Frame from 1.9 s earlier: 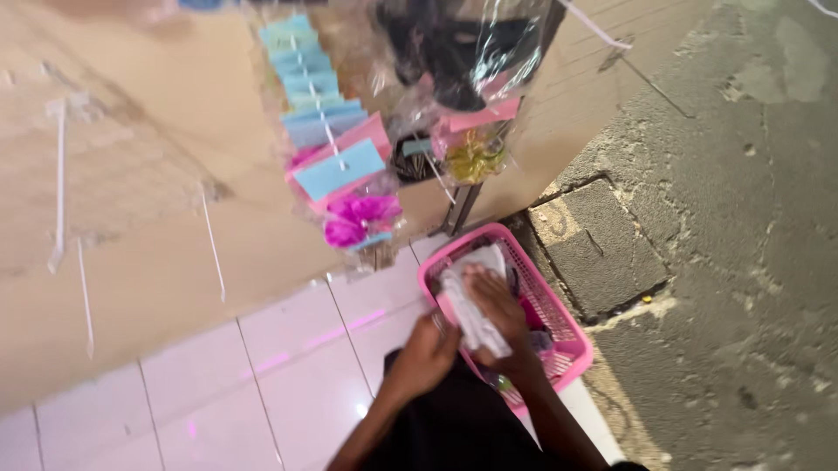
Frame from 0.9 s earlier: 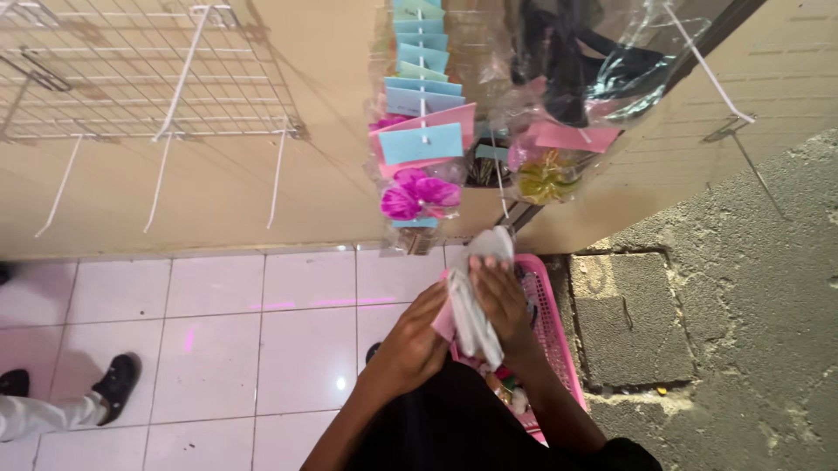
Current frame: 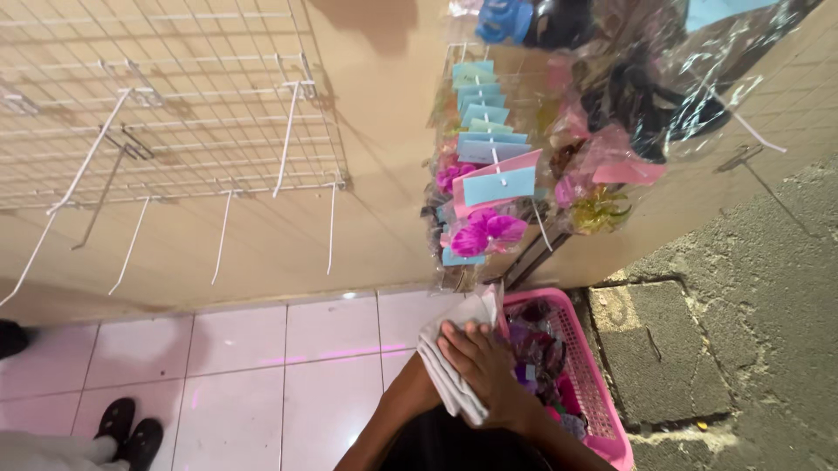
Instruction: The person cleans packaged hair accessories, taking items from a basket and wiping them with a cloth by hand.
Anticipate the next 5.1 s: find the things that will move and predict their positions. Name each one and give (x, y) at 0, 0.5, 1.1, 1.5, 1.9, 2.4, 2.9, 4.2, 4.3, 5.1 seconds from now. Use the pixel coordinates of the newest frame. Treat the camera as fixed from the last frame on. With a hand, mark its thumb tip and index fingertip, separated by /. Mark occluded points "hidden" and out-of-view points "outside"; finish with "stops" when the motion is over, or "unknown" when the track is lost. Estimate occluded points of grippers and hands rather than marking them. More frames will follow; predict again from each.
white cloth: (452, 356) (514, 342) (526, 348) (512, 359) (552, 362) (543, 342) (530, 338) (579, 353) (595, 349) (543, 354)
bagged tan hair clip with pink card: (482, 306) (492, 323) (513, 305) (531, 311) (523, 325) (510, 331) (514, 328) (561, 321) (566, 324) (563, 307)
left hand: (471, 366)/(478, 344) (511, 368)/(523, 342) (530, 364)/(537, 334) (525, 351)/(537, 326) (523, 369)/(537, 337) (516, 357)/(526, 344) (519, 349)/(528, 315) (533, 343)/(544, 274) (547, 349)/(549, 276) (532, 329)/(553, 276)
right hand: (454, 382)/(454, 333) (519, 360)/(531, 317) (520, 371)/(535, 322) (507, 390)/(520, 339) (538, 384)/(563, 332) (553, 354)/(554, 310) (517, 355)/(530, 322) (605, 369)/(576, 311) (600, 367)/(570, 306) (515, 360)/(550, 331)

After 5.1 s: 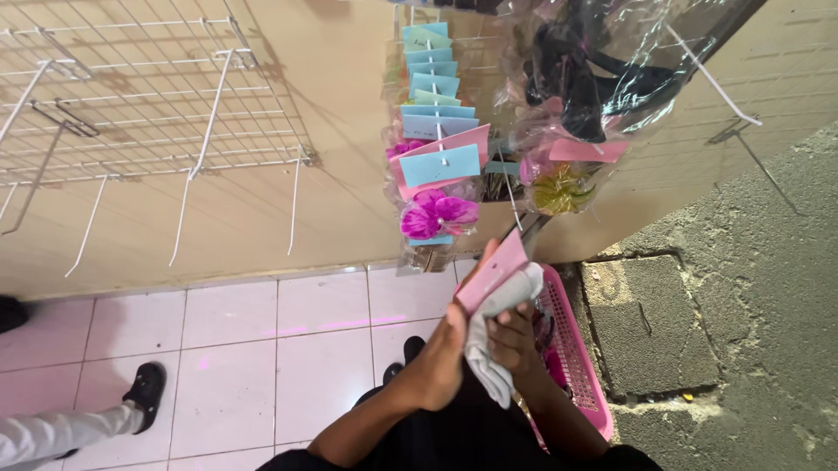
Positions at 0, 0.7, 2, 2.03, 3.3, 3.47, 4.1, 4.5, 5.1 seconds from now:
white cloth: (492, 330) (517, 359) (505, 299) (499, 302) (523, 298) (472, 343) (532, 313) (546, 318) (498, 341)
bagged tan hair clip with pink card: (495, 285) (469, 305) (426, 278) (428, 281) (397, 276) (443, 286) (491, 312) (513, 310) (479, 315)
left hand: (455, 311)/(492, 252) (394, 285)/(466, 258) (410, 301)/(437, 296) (412, 303)/(438, 301) (376, 290)/(398, 287) (429, 319)/(433, 308) (485, 349)/(497, 291) (495, 348)/(511, 291) (468, 343)/(481, 301)
right hand: (467, 336)/(497, 307) (462, 352)/(485, 322) (497, 311)/(522, 279) (492, 316)/(517, 285) (489, 329)/(504, 308) (448, 364)/(461, 340) (506, 344)/(495, 304) (506, 351)/(502, 299) (474, 372)/(485, 317)

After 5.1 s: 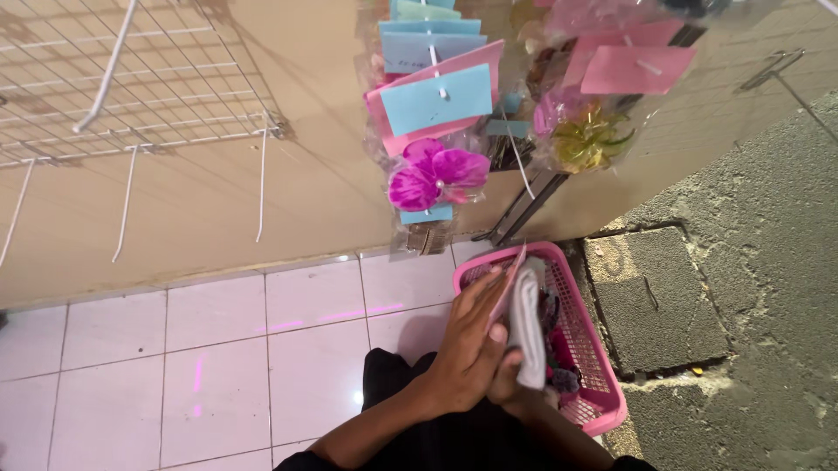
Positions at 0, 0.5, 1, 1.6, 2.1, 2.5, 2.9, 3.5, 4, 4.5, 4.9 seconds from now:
white cloth: (528, 324) (481, 344) (491, 295) (496, 297) (470, 316) (515, 268) (482, 265) (485, 306) (576, 293) (537, 322) (598, 262)
bagged tan hair clip with pink card: (507, 294) (489, 289) (465, 301) (462, 286) (479, 241) (470, 264) (479, 212) (500, 241) (555, 216) (500, 243) (499, 238)
left hand: (502, 329)/(511, 277) (487, 346)/(495, 308) (474, 332)/(483, 318) (482, 333)/(487, 319) (487, 306)/(499, 270) (477, 309)/(486, 260) (441, 246)/(492, 250) (434, 240)/(497, 228) (489, 269)/(459, 179) (470, 255)/(490, 250) (483, 258)/(498, 254)
right hand: (502, 364)/(509, 297) (486, 367)/(485, 322) (486, 330)/(474, 290) (507, 373)/(470, 305) (494, 328)/(499, 285) (482, 300)/(482, 263) (483, 299)/(489, 244) (472, 331)/(498, 277) (551, 285)/(550, 233) (551, 310)/(508, 256) (604, 263)/(594, 241)

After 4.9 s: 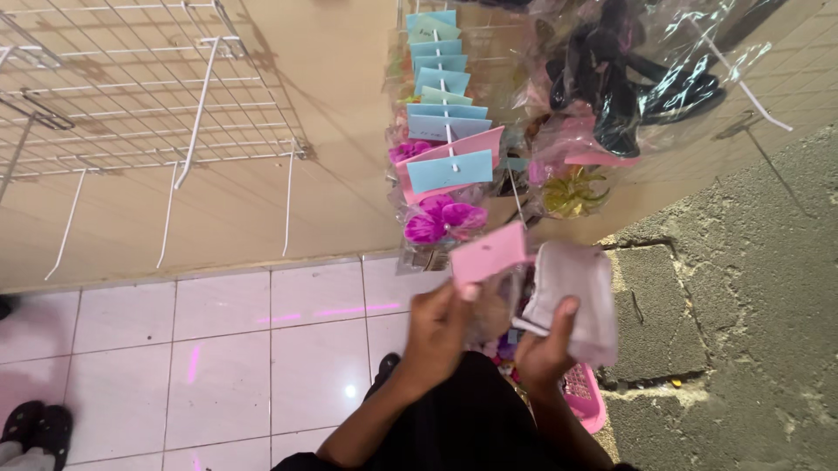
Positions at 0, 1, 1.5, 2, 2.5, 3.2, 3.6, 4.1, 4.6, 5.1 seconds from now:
white cloth: (574, 298) (512, 301) (509, 296) (511, 297) (528, 300) (590, 308) (465, 337) (413, 366) (409, 352) (468, 397)
bagged tan hair clip with pink card: (490, 277) (495, 275) (468, 284) (472, 272) (465, 257) (457, 270) (390, 299) (394, 311) (405, 309) (473, 306)
left hand: (475, 295)/(488, 290) (481, 326)/(491, 303) (453, 309)/(470, 282) (444, 293)/(465, 272) (428, 274)/(459, 264) (405, 292)/(437, 270) (331, 300)/(370, 274) (344, 315)/(383, 303) (370, 343)/(398, 332) (411, 314)/(438, 284)
right hand: (577, 301)/(572, 279) (502, 305)/(512, 267) (500, 297)/(485, 268) (517, 313)/(513, 278) (492, 304)/(509, 281) (572, 324)/(607, 299) (477, 329)/(476, 314) (404, 387)/(391, 371) (402, 377)/(405, 350) (474, 368)/(469, 335)

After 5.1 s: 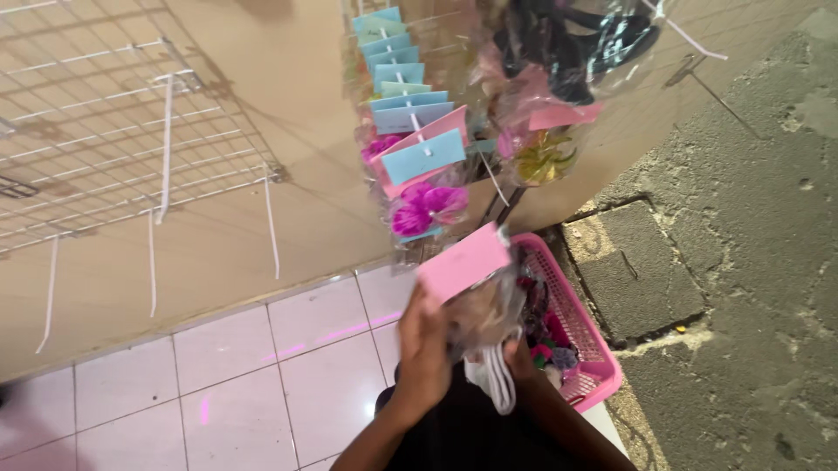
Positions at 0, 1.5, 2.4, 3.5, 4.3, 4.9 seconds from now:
white cloth: (494, 375) (611, 222) hidden (573, 450) (555, 381) (513, 348)
bagged tan hair clip with pink card: (478, 290) (604, 177) (612, 162) (583, 159) stops
left hand: (422, 301)/(441, 269) (647, 203)/(616, 145) (647, 220)/(644, 168) (527, 410)/(541, 369) (516, 349)/(512, 346) (495, 358)/(489, 355)
right hand: (493, 346)/(481, 316) (587, 219)/(577, 193) (602, 234)/(576, 217) (582, 451)/(584, 445) (551, 366)/(558, 362) (515, 336)/(522, 337)

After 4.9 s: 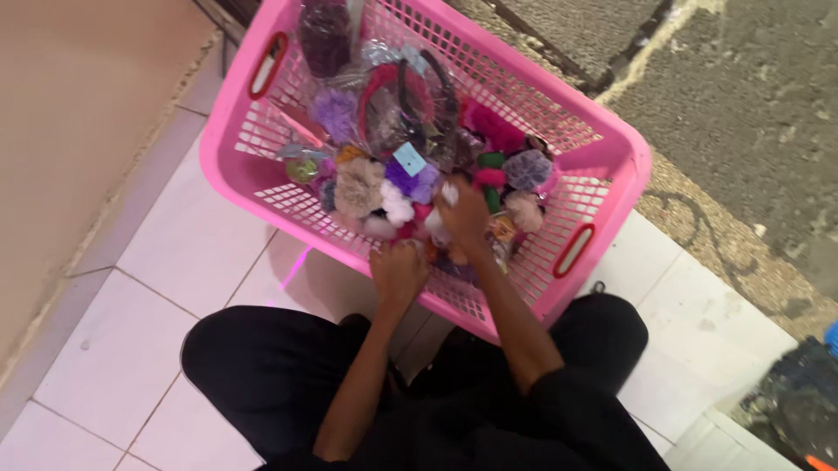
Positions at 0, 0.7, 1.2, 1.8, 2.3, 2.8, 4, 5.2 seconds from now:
white cloth: (444, 216) (457, 234) (492, 246) hidden hidden hidden hidden hidden
bagged black hair accessory with blue card: (427, 124) (457, 166) (454, 176) hidden hidden hidden hidden hidden
left hand: (423, 255)/(412, 255) (425, 177)/(374, 166) (451, 161)/(438, 148) unknown
right hand: (436, 194)/(449, 185) (456, 192)/(468, 188) (494, 211)/(503, 201) unknown

